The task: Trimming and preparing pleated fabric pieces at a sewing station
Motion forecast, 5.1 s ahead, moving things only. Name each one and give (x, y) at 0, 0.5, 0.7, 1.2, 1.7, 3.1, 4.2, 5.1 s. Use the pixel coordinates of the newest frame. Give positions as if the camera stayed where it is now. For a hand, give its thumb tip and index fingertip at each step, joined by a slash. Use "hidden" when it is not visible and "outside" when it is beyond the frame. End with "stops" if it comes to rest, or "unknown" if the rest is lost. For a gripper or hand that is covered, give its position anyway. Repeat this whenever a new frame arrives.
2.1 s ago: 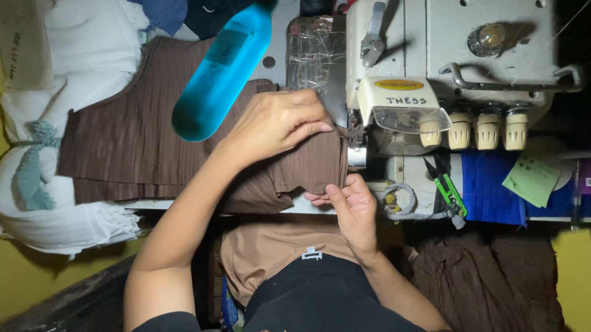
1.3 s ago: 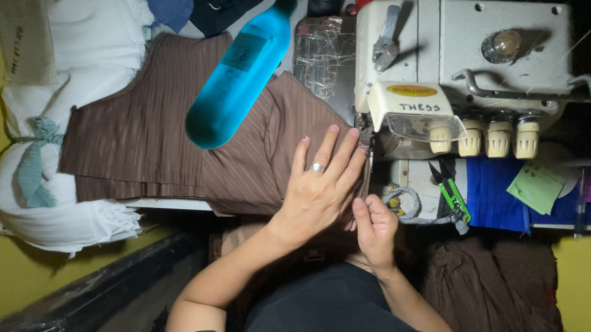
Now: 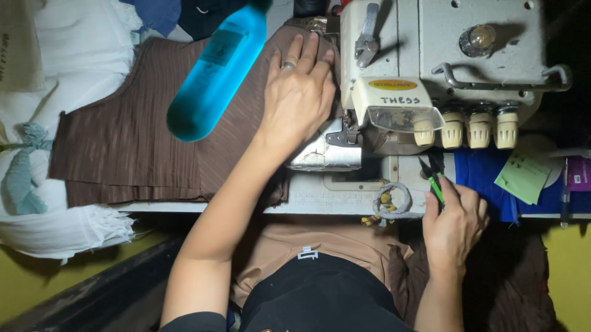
green thread snips: (434, 184) (395, 196) (340, 151) (402, 201) (436, 186) (440, 183) stops
brown pleated fabric piece: (263, 115) (248, 129) (237, 143) (283, 103) (115, 102) (332, 179) (334, 170) (304, 142)
left hand: (328, 78)/(330, 56) (288, 51)/(284, 64) (270, 90)/(261, 80) (267, 66)/(259, 59) outside (332, 122)/(329, 114) (341, 149)/(341, 104) (336, 18)/(326, 14)
right hand: (428, 195)/(440, 179) (391, 203)/(405, 185) (347, 156)/(350, 141) (401, 205)/(408, 192) (433, 192)/(445, 179) (335, 221)/(330, 219) (353, 220)/(339, 213) (354, 187)/(342, 171)

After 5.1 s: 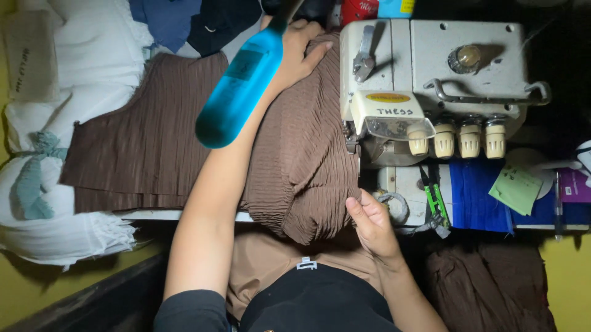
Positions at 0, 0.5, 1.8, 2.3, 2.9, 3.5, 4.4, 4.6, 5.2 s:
brown pleated fabric piece: (300, 157) (302, 154) (309, 150) (307, 138) (304, 112) (290, 124) (291, 130) (303, 145) (264, 133)
left hand: (330, 43)/(321, 40) (279, 54)/(293, 30) (331, 151)/(323, 107) (325, 98)/(316, 58) (303, 62)/(288, 38) (260, 78)/(261, 60) (325, 173)/(348, 161) (328, 127)/(319, 104) (79, 47)/(70, 51)
right hand: (348, 200)/(337, 185) (329, 214)/(319, 206) (325, 235)/(333, 216) (327, 200)/(336, 181) (304, 185)/(309, 158) (309, 182)/(309, 174) (348, 196)/(350, 199) (345, 190)/(340, 195) (337, 190)/(338, 195)

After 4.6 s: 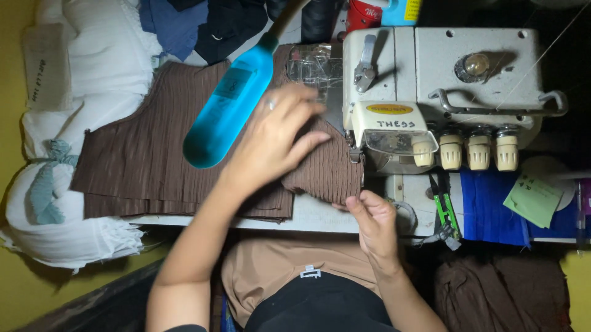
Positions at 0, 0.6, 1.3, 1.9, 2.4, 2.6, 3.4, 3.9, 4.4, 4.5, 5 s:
brown pleated fabric piece: (305, 152) (268, 139) (295, 157) (283, 150) (280, 145) (279, 147) (281, 147) (287, 153) (281, 151) stops
left hand: (328, 135)/(320, 112) (89, 56)/(81, 59) (324, 149)/(319, 136) (338, 156)/(327, 150) (350, 167)/(342, 165) (349, 163)/(343, 162) (343, 157)/(338, 154) (334, 154)/(323, 153) (344, 179)/(347, 167) (340, 186)/(350, 160) (344, 190)/(340, 176)
right hand: (348, 198)/(343, 203) (339, 198)/(341, 203) (344, 200)/(346, 202) (347, 206)/(348, 195) (387, 200)/(348, 194) (386, 200)/(350, 195) (348, 203)/(343, 196) (329, 204)/(328, 208) (341, 213)/(341, 221) (346, 215)/(343, 225) (355, 206)/(350, 222)

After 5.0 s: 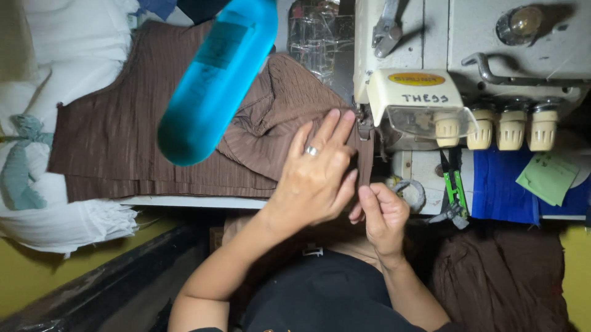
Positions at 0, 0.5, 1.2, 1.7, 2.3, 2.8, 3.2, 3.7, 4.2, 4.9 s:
green thread snips: (453, 182) (453, 182) (459, 193) (349, 132) (365, 165) (379, 180) (456, 182) hidden hidden (459, 181)
brown pleated fabric piece: (282, 124) (279, 97) (273, 100) (267, 103) (267, 103) (271, 106) (272, 118) (358, 220) (373, 211) (293, 255)
left hand: (355, 174)/(350, 158) (351, 134)/(340, 103) (301, 105)/(286, 60) (288, 123)/(278, 86) (322, 136)/(297, 110) (343, 186)/(307, 129) (301, 183)/(318, 174) (294, 291)/(306, 267) (253, 245)/(273, 226) (65, 308)/(110, 253)
right hand: (363, 189)/(357, 206) (377, 159)/(367, 190) (455, 209)/(476, 195) (353, 158)/(354, 141) (367, 173)/(367, 163) (381, 190)/(386, 179) (446, 189)/(463, 180) (453, 256)/(447, 205) (510, 195)/(501, 188) (454, 314)/(439, 280)

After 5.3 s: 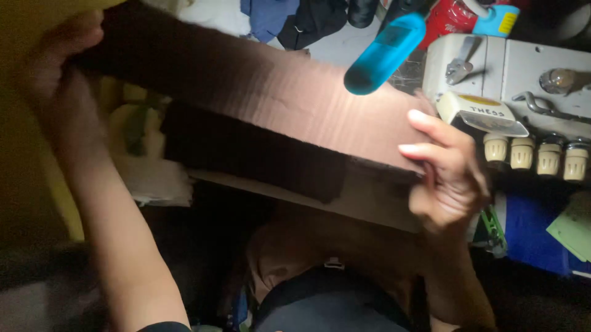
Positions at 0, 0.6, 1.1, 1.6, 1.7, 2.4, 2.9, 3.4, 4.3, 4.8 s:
brown pleated fabric piece: (263, 92) (257, 119) (257, 120) (250, 115) stops
brown pleated fabric piece: hidden hidden hidden hidden hidden (441, 312) (457, 258) (405, 219) (348, 174) (353, 181)
left hand: (95, 67)/(102, 40) (154, 131)/(177, 117) (186, 138)/(190, 119) (296, 135)/(293, 107) (300, 140)/(301, 123) (397, 275)/(397, 267) (418, 266)/(434, 260) (330, 233)/(337, 207) (388, 169)/(404, 155) (398, 172)/(410, 146)
right hand: (424, 160)/(402, 151) (332, 180)/(322, 174) (341, 184)/(336, 182) (475, 256)/(464, 249) (547, 294)/(537, 287) (434, 307)/(441, 309) (480, 270)/(473, 254) (460, 229)/(453, 217) (362, 265)/(363, 267) (368, 265)/(375, 274)

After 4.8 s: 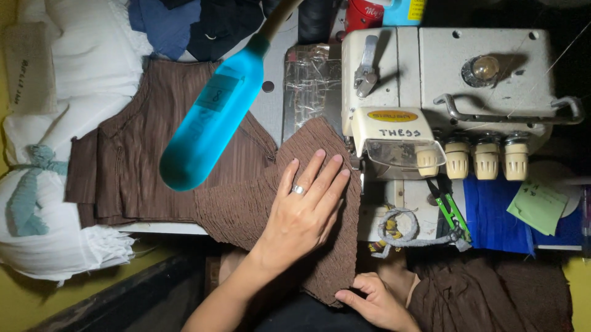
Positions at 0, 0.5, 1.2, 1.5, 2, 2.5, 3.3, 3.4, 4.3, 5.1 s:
brown pleated fabric piece: (300, 210) (307, 206) (315, 169) (312, 153) (310, 148) (309, 156) (315, 155) (315, 147) hidden (280, 142)
left hand: (339, 203)/(346, 173) (341, 184)/(340, 141) (338, 89)/(330, 67) (343, 49)/(328, 47) (285, 141)/(259, 171) (320, 228)/(307, 203) (342, 148)/(340, 103) (341, 133)/(340, 89) unknown
right hand: (336, 294)/(346, 300) (335, 290)/(351, 302) (356, 230)/(369, 254) (359, 211)/(369, 234) (354, 232)/(357, 239) (360, 241)/(373, 205) (344, 239)/(345, 223) (343, 235)/(344, 219) (334, 200)/(332, 181) (322, 200)/(323, 198)

